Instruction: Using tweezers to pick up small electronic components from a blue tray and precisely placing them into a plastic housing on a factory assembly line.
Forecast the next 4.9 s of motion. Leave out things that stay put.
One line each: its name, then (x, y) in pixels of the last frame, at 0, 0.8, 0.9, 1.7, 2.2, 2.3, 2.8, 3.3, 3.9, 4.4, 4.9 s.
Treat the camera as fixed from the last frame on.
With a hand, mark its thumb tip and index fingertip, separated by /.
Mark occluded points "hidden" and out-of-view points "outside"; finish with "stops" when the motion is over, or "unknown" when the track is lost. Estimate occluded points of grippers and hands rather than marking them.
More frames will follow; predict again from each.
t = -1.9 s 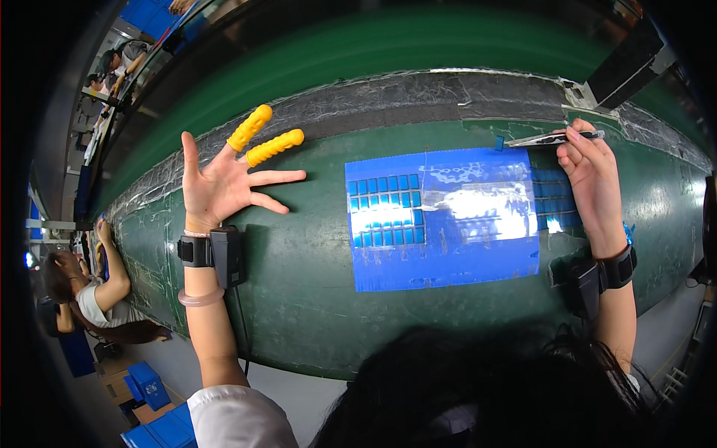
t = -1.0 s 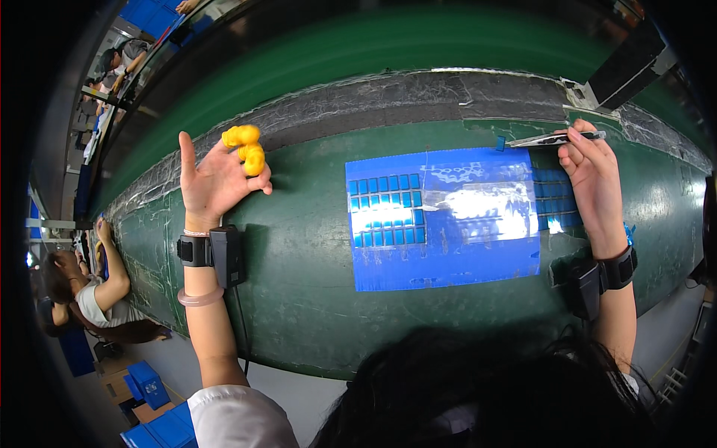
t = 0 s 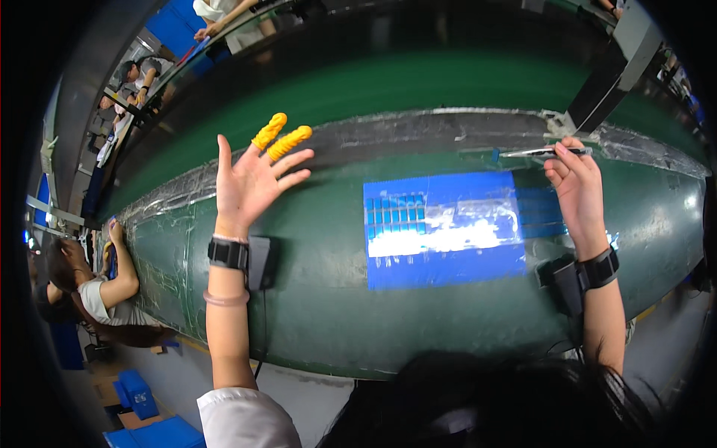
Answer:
metal tweezers: (546, 153) (504, 128) (503, 120) (514, 133) (485, 106) (478, 159) (562, 132) (532, 175) (507, 162) (506, 162) (498, 159)
left hand: (224, 131)/(284, 117) (225, 85)/(400, 17) (227, 84)/(397, 15) (379, 72)/(437, 48) (392, 73)/(443, 64) (415, 88)/(445, 66) (458, 289)/(462, 261) (449, 311)/(472, 271) (374, 83)/(455, 80) (436, 129)/(441, 79) (448, 186)/(439, 85)
right hand: (566, 148)/(562, 142) (441, 116)/(445, 97) (440, 113)/(444, 95) (449, 107)/(448, 86) (440, 105)/(439, 85) (430, 115)/(426, 95) (476, 161)/(463, 129) (457, 197)/(442, 171) (440, 120)/(445, 95) (439, 127)/(444, 106) (447, 137)/(449, 112)

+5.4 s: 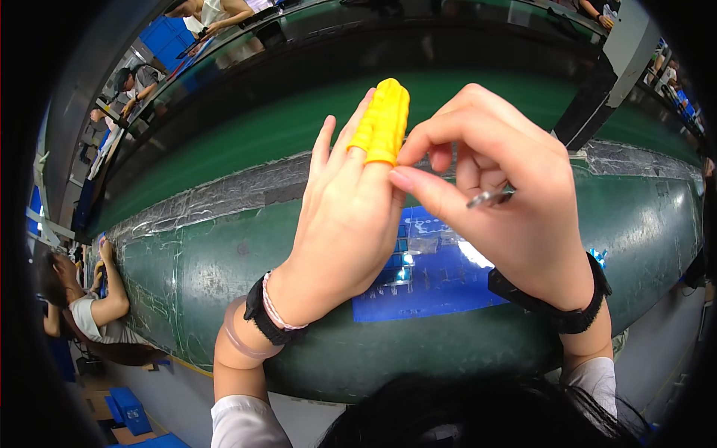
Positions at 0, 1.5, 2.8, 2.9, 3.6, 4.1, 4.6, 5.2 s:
metal tweezers: (492, 196) (575, 128) (564, 137) (559, 144) (546, 166) (551, 178) (552, 175) (533, 165)
small blue component: hidden hidden (466, 183) (466, 195) hidden hidden hidden (504, 163)
left hand: (399, 180)/(396, 151) (401, 155)/(402, 76) (238, 171)/(236, 196) (234, 174)/(233, 199) (217, 180)/(222, 193) (212, 186)/(222, 198) (207, 187)/(216, 196) (209, 185)/(215, 192)
right hand: (419, 175)/(426, 154) (474, 132)/(468, 109) (585, 49)/(535, 157) (579, 58)/(531, 161) (566, 161)/(556, 159) (568, 171)/(559, 163) (568, 168)/(556, 159) (552, 162)/(539, 155)

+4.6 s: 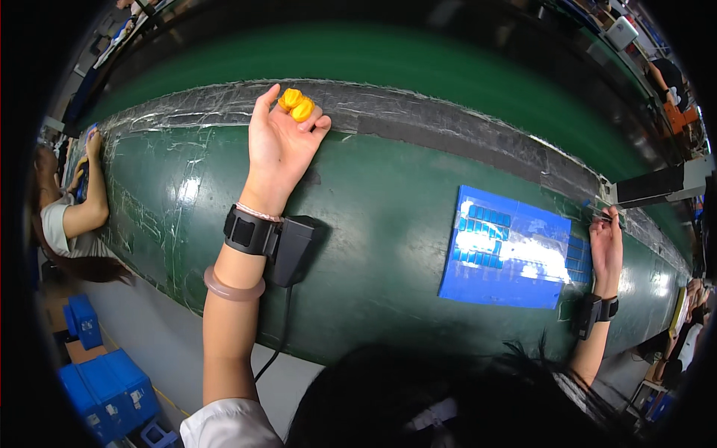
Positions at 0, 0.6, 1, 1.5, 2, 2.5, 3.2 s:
metal tweezers: (602, 215) (595, 202) (600, 215) (614, 227) (588, 231) (585, 233) (591, 250)
small blue component: hidden (575, 189) (570, 198) (581, 207) (550, 223) (546, 225) (554, 237)
left hand: (280, 86)/(292, 100) (285, 84)/(291, 95) (290, 86)/(295, 96) (294, 88)/(295, 98) (294, 88)/(298, 101) (294, 91)/(299, 101) (286, 92)/(290, 98)
right hand: (616, 217)/(610, 206) (610, 208)/(602, 197) (615, 215)/(609, 203) (626, 229)/(622, 216) (599, 229)/(594, 219) (594, 230)/(590, 222) (590, 248)/(589, 238)

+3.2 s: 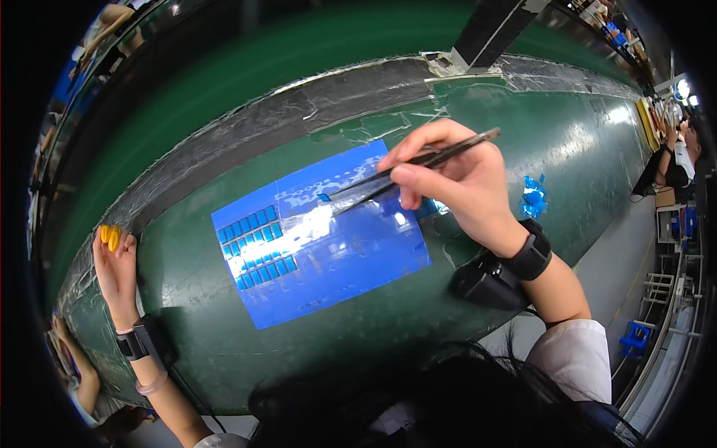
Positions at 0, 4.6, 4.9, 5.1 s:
metal tweezers: (414, 167) (417, 139) stops
small blue component: (324, 198) (347, 163) stops
right hand: (406, 168)/(405, 152) (425, 123)/(416, 124) stops

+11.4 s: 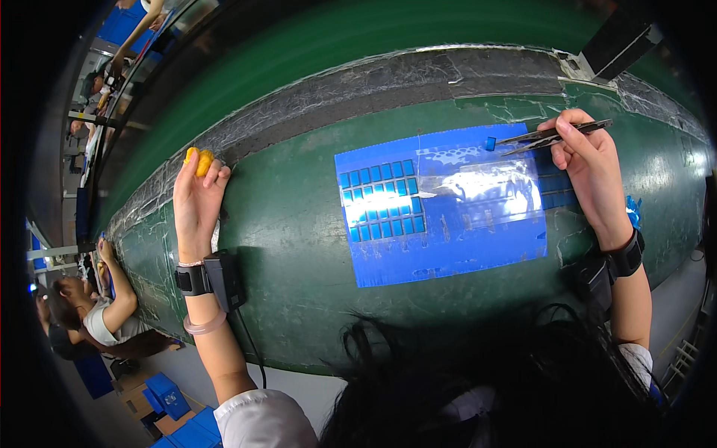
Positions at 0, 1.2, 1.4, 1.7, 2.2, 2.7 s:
left hand: (194, 155)/(198, 159) (206, 160)/(205, 153) stops

